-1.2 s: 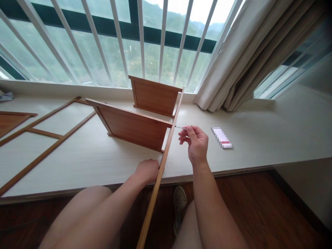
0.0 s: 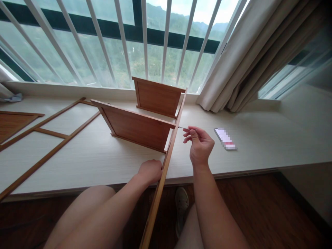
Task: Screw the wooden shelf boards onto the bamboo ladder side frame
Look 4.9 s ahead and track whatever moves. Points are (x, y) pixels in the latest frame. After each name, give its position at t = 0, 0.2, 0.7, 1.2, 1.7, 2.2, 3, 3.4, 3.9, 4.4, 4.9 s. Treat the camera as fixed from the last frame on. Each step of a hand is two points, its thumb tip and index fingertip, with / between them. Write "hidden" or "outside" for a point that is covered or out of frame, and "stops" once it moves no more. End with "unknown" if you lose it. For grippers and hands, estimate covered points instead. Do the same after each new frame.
right hand: (192, 129)/(189, 128) (191, 130)/(190, 128) (191, 130)/(189, 128) (190, 130)/(187, 127) (189, 131)/(186, 129) (190, 132)/(187, 130) (191, 131)/(187, 129) (191, 132)/(188, 128) (192, 128)/(186, 131) (192, 126)/(191, 138) (194, 127)/(190, 129)

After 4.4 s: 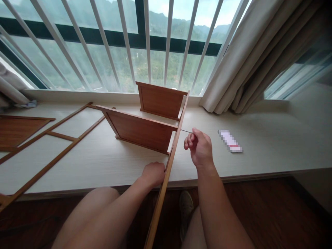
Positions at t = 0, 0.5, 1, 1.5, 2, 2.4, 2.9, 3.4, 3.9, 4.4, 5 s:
right hand: (195, 128)/(194, 140) (197, 129)/(192, 131) (194, 129)/(190, 130) (195, 130)/(190, 130) (192, 133)/(189, 134) (193, 129)/(188, 138) (194, 129)/(193, 141) (194, 131)/(191, 137) (193, 131)/(189, 136) (193, 132)/(189, 136) (194, 130)/(189, 139)

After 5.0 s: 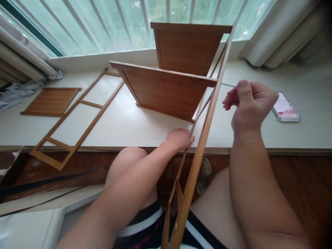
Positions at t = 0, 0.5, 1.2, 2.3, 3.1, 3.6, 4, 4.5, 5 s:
right hand: (244, 79)/(231, 95) (240, 83)/(232, 98) (248, 75)/(230, 97) (245, 83)/(230, 92) (244, 82)/(227, 94) (252, 75)/(230, 97) (248, 79)/(229, 95) (239, 85)/(225, 89) (245, 81)/(230, 86)

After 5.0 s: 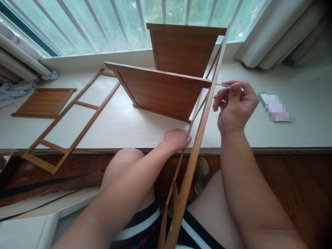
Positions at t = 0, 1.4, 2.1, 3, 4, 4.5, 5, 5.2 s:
right hand: (238, 82)/(224, 87) (235, 84)/(224, 93) (234, 84)/(222, 94) (231, 87)/(220, 102) (233, 85)/(222, 95) stops

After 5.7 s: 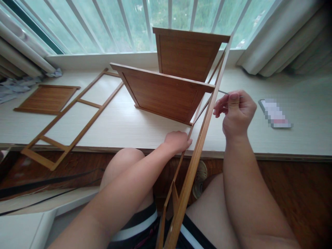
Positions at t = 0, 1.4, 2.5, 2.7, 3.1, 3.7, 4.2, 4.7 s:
right hand: (237, 92)/(223, 101) (236, 93)/(224, 101) (234, 89)/(228, 101) (236, 90)/(227, 99) (236, 89)/(226, 99) (235, 88)/(229, 108) (241, 87)/(230, 104) (237, 89)/(229, 101)

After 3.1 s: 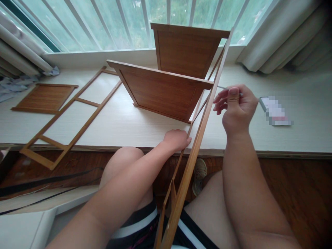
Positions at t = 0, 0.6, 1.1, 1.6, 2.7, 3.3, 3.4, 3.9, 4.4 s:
right hand: (235, 86)/(225, 96) (234, 84)/(228, 106) (240, 83)/(229, 101) (236, 85)/(228, 98) (236, 85)/(223, 96) (241, 80)/(225, 103) (238, 80)/(224, 101) (236, 83)/(223, 97) (235, 82)/(222, 95)

